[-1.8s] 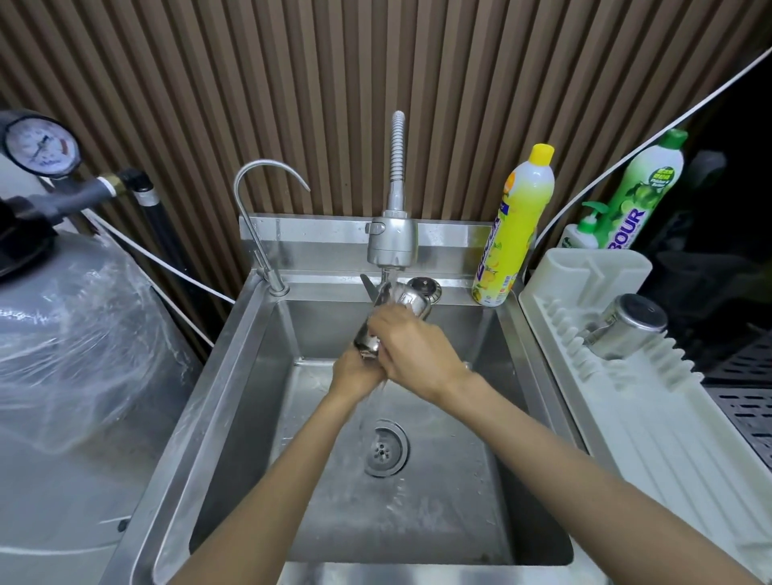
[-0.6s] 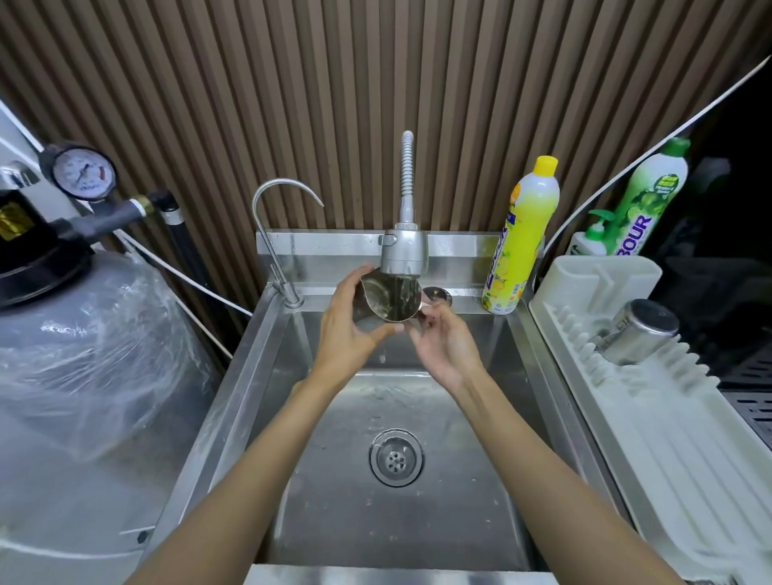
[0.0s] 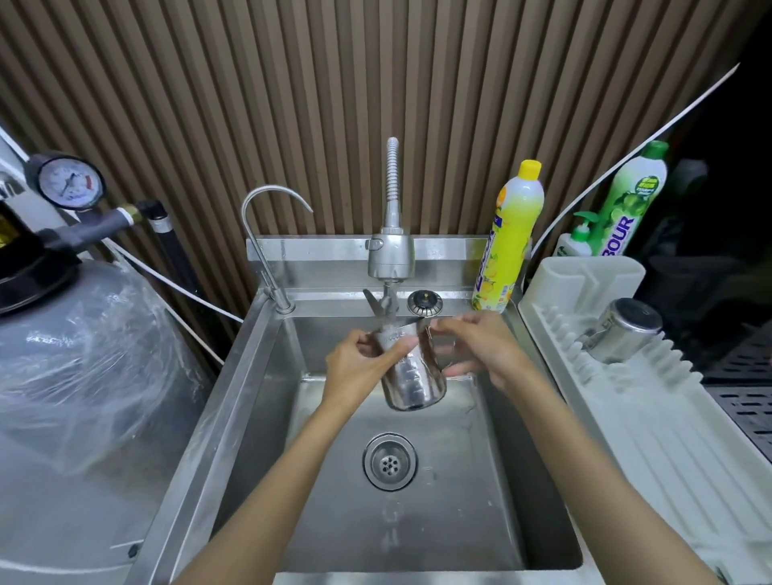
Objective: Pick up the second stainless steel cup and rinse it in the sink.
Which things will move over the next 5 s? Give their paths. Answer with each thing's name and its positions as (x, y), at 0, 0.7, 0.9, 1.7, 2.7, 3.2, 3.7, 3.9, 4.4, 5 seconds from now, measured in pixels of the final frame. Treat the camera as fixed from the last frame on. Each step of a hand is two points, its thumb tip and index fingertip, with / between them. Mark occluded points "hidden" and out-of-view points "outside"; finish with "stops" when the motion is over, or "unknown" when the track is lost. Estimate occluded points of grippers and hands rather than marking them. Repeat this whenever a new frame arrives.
stainless steel cup with handle: (410, 364) (385, 301) (385, 314) (429, 308) (413, 376) (395, 309) (393, 346) (421, 347) (387, 303) (408, 346)
left hand: (419, 340)/(384, 349) (412, 326)/(369, 283) (418, 334)/(372, 296) (435, 337)/(404, 310) (437, 344)/(394, 346) (420, 332)/(376, 303) (420, 333)/(370, 314) (439, 352)/(395, 337) (410, 331)/(369, 287) (426, 343)/(384, 326)
right hand: (429, 323)/(439, 332) (425, 295)/(437, 302) (414, 328)/(422, 333) (442, 279)/(453, 292) (451, 334)/(450, 341) (435, 293)/(442, 296) (427, 318)/(429, 325) (441, 306)/(442, 313) (425, 295)/(439, 300) (432, 305)/(441, 311)

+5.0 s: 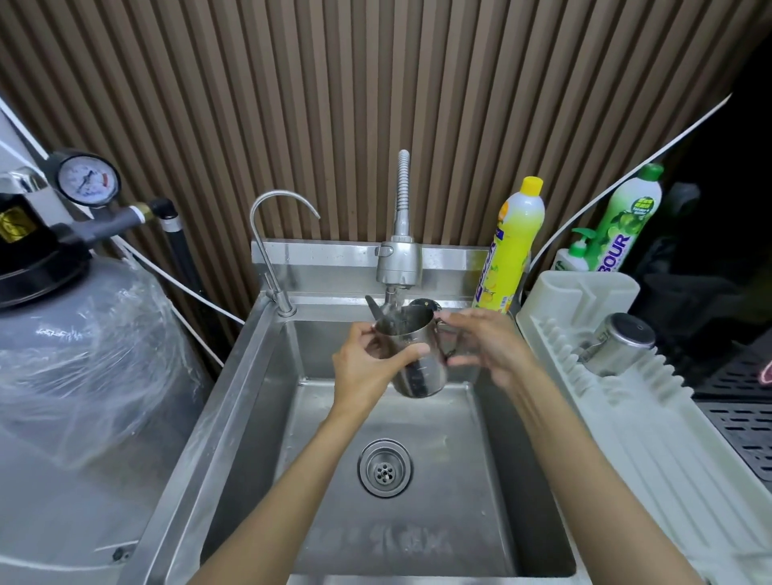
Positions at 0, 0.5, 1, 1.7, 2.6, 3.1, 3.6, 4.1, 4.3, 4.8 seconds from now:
stainless steel cup with handle: (413, 351) (405, 306) (405, 321) (403, 313) (430, 341) (403, 309) (403, 354) (408, 311) (385, 320) (392, 371)
left hand: (430, 349)/(389, 331) (438, 322)/(387, 304) (438, 340)/(391, 297) (438, 333)/(387, 318) (448, 348)/(398, 327) (427, 331)/(384, 302) (421, 337)/(384, 320) (428, 343)/(386, 314) (412, 336)/(368, 305) (410, 338)/(379, 333)
right hand: (436, 312)/(445, 318) (437, 283)/(448, 280) (428, 329)/(414, 328) (427, 290)/(441, 290) (447, 301)/(461, 314) (428, 286)/(433, 290) (435, 329)/(427, 335) (436, 288)/(447, 291) (418, 298)/(424, 302) (426, 344)/(422, 349)

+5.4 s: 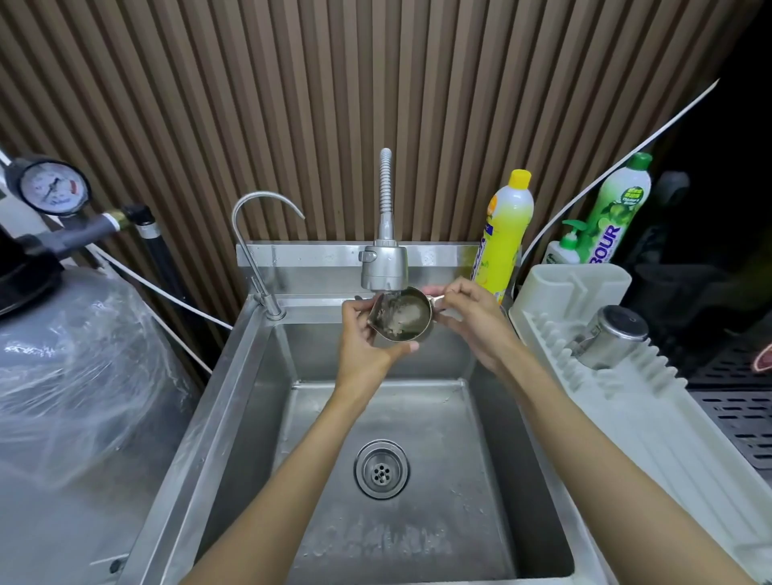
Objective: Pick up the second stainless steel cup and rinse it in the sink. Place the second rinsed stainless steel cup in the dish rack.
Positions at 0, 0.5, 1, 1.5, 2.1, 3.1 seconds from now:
stainless steel cup with handle: (401, 315) (368, 351) (380, 353) (380, 327) (383, 345) (645, 355)
left hand: (419, 348)/(381, 307) (372, 354)/(347, 327) (400, 382)/(379, 360) (374, 384)/(367, 367) (370, 342)/(387, 353) (645, 388)/(619, 347)
right hand: (437, 303)/(447, 304) (384, 326)/(397, 332) (396, 334)/(392, 327) (381, 368)/(363, 353) (406, 379)/(406, 387) (615, 374)/(679, 345)

